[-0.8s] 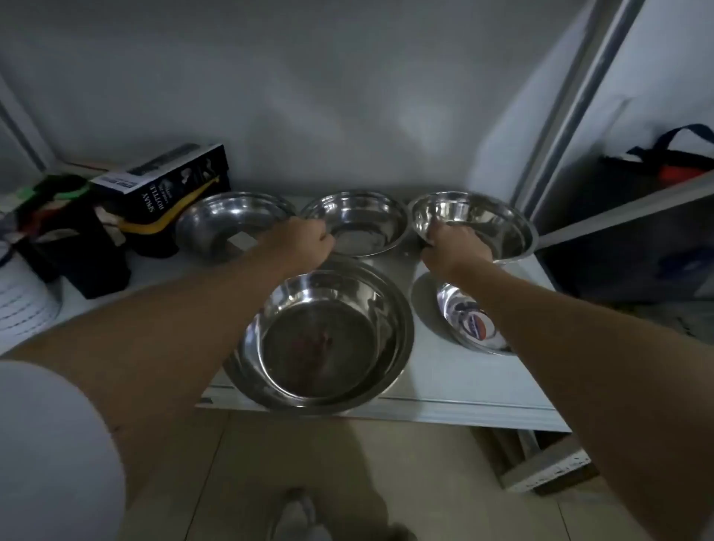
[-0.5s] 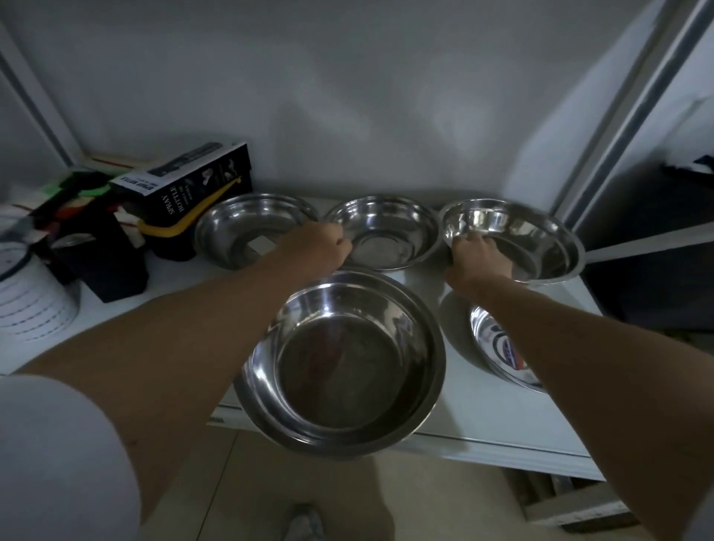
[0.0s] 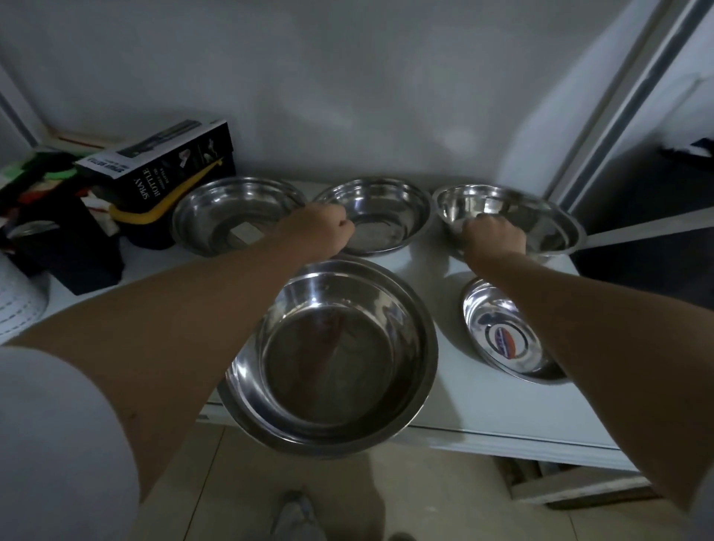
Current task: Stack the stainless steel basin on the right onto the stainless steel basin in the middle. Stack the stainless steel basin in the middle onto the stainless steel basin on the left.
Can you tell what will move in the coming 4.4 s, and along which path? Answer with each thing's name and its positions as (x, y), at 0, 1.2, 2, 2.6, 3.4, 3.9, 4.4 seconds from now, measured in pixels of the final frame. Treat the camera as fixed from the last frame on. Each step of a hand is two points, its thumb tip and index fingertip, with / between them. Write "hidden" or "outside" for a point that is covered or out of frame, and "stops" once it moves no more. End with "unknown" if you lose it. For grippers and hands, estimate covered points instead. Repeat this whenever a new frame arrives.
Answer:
large deep steel basin: (509, 222) (355, 263) (327, 343) (331, 354) stops
medium plain steel basin: (373, 215) (373, 215) (373, 215) (366, 215) (361, 169) (332, 176) (326, 202)
steel basin with white sticker: (239, 216) (239, 216) (239, 216) (247, 220) (301, 216) (328, 232) (330, 215)
left hand: (342, 220)/(333, 235) (283, 269)/(286, 265) (243, 307)/(223, 314) (214, 244)/(181, 222) (272, 239)/(255, 230) (262, 192)/(266, 199) (274, 221)/(266, 223)
right hand: (479, 242)/(476, 233) (425, 255)/(454, 217) (395, 310)/(412, 282) (403, 248)/(410, 248) (393, 196)/(401, 197) (382, 189)/(394, 182) (370, 216)/(384, 217)

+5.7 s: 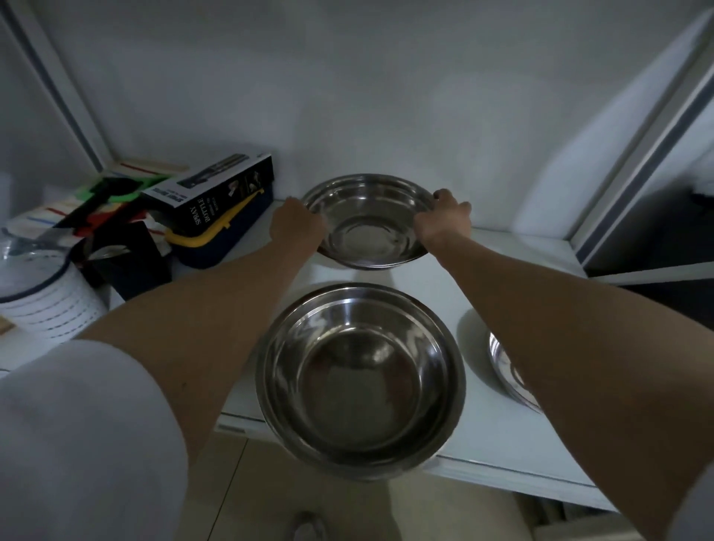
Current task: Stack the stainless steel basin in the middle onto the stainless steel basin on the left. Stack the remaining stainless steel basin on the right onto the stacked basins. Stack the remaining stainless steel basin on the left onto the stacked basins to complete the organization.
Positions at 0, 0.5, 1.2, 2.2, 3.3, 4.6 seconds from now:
medium plain steel basin: (368, 220) (372, 308) (364, 371) (356, 371) stops
steel basin with white sticker: (368, 226) (372, 311) (364, 372) hidden hidden hidden
small steel basin with red label: (513, 369) (513, 369) (513, 369) (545, 365) (361, 326) hidden
left hand: (308, 217)/(301, 215) (289, 282)/(287, 295) (280, 334)/(279, 330) (499, 328)/(491, 322) (303, 293)/(304, 307) (145, 332)/(146, 313)
right hand: (426, 217)/(433, 199) (452, 288)/(454, 284) (440, 343)/(446, 332) (592, 358)/(606, 348) (416, 308)/(423, 298) (202, 328)/(222, 310)

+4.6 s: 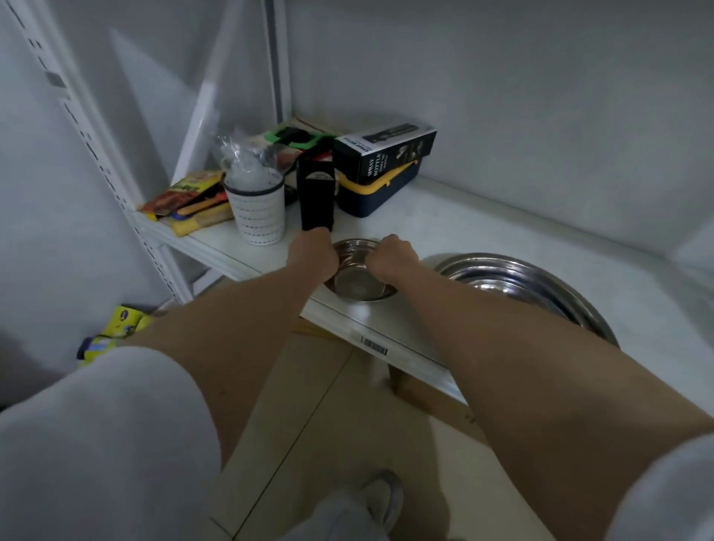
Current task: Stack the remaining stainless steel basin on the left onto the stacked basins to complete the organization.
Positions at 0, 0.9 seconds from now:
smallest steel basin: (359, 270) (530, 249)
left hand: (323, 249)/(321, 236) (490, 216)/(490, 218)
right hand: (371, 257)/(382, 249) (590, 239)/(589, 238)

